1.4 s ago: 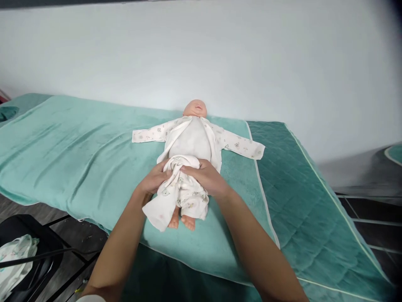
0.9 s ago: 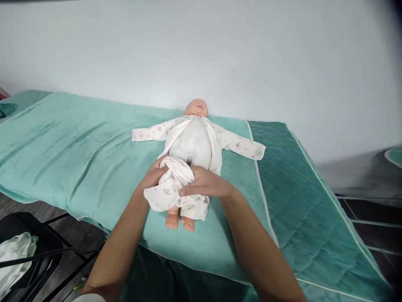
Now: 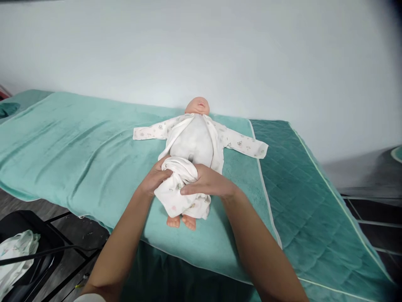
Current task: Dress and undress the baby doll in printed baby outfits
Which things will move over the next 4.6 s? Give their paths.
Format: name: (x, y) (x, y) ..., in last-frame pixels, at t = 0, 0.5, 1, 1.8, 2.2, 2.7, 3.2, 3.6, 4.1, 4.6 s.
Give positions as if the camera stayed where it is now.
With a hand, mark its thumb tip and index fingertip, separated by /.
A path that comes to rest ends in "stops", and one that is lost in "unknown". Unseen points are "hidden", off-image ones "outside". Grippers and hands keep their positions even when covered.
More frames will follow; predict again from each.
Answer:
white printed baby pants: (182, 189) (187, 189) (184, 213) (180, 216) (180, 211) (180, 204) (179, 197) (179, 190) (183, 188) (187, 189)
left hand: (177, 171)/(176, 166) (181, 174)/(183, 170) (174, 223)/(175, 227) (166, 230)/(165, 230) (167, 223)/(166, 220) (161, 196)/(159, 196) (157, 179)/(157, 181) (163, 166)/(163, 168) (164, 163)/(164, 163) (153, 159)/(159, 168)
right hand: (179, 190)/(173, 178) (185, 173)/(179, 167) (183, 191)/(181, 189) (180, 201)/(184, 199) (180, 193)/(182, 194) (177, 199)/(180, 194) (180, 190)/(177, 185) (183, 178)/(178, 175) (184, 174)/(190, 174) (212, 156)/(213, 159)

